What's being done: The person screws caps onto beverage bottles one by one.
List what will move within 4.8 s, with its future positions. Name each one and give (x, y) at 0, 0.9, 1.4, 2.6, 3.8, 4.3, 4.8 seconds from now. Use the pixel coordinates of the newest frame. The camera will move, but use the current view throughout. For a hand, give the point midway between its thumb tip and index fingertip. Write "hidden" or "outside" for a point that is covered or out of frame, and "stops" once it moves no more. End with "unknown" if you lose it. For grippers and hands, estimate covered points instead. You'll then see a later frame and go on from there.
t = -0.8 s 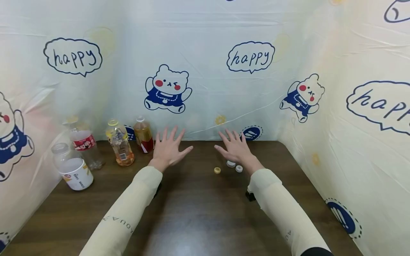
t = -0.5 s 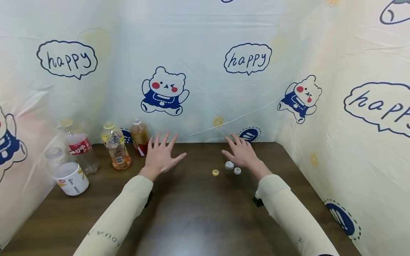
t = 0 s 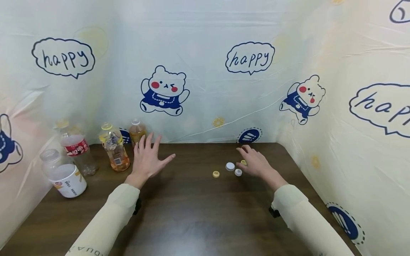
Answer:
tea bottle with red label: (138, 138) (138, 138) (139, 137) (162, 147) (179, 157) (191, 160) (194, 164)
small white bottle cap: (238, 172) (238, 172) (238, 170) (237, 163) (231, 158) (221, 152) (208, 150)
left hand: (161, 144) (133, 127) (130, 128) (156, 138) (176, 150) (188, 155) (192, 159)
right hand: (231, 157) (230, 168) (230, 173) (230, 164) (223, 159) (213, 155) (199, 152)

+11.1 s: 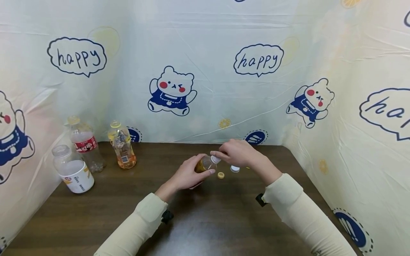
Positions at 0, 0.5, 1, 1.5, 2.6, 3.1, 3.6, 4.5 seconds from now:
tea bottle with red label: (203, 168) (203, 168) (203, 167) (203, 168) (194, 158) (189, 147) (186, 142) (187, 137)
small white bottle cap: (215, 158) (215, 157) (214, 157) (215, 156) (201, 141) (191, 129) (184, 125) (186, 121)
left hand: (205, 165) (205, 164) (205, 165) (205, 164) (194, 148) (185, 137) (179, 130) (180, 126)
right hand: (210, 160) (206, 160) (207, 158) (207, 160) (221, 159) (234, 167) (240, 167) (241, 165)

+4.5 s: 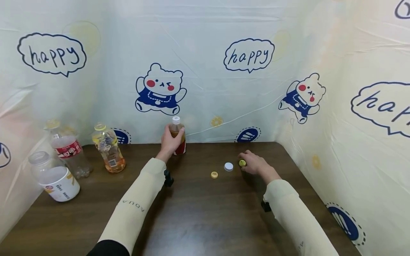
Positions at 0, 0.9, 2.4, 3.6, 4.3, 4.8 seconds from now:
clear bottle with yellow-orange label: (110, 149) (110, 149) (108, 149) (134, 150) (147, 153) (161, 154)
bright yellow bottle cap: (242, 163) (241, 165) (244, 167) (239, 158) (234, 156) (230, 152)
left hand: (170, 126) (150, 129) (95, 136) (127, 138) (144, 141) (158, 143)
right hand: (234, 163) (234, 166) (236, 167) (234, 160) (226, 157) (222, 153)

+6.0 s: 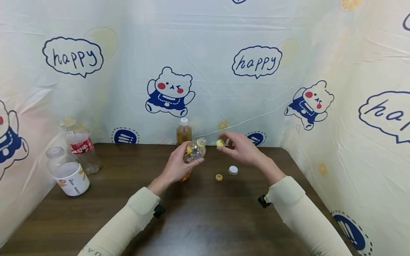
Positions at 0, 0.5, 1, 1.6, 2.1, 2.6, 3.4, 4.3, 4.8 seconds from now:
clear bottle with yellow-orange label: (193, 158) (199, 160) (202, 162) stops
left hand: (192, 151) (200, 155) (203, 157) stops

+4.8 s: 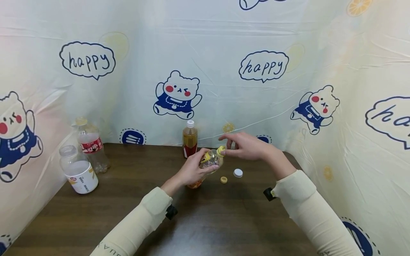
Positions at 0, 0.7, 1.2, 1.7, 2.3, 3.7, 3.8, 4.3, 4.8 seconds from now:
right hand: (214, 147) (217, 153) (213, 149) (217, 153) (213, 150) (216, 154) (217, 153) (213, 153) (214, 156)

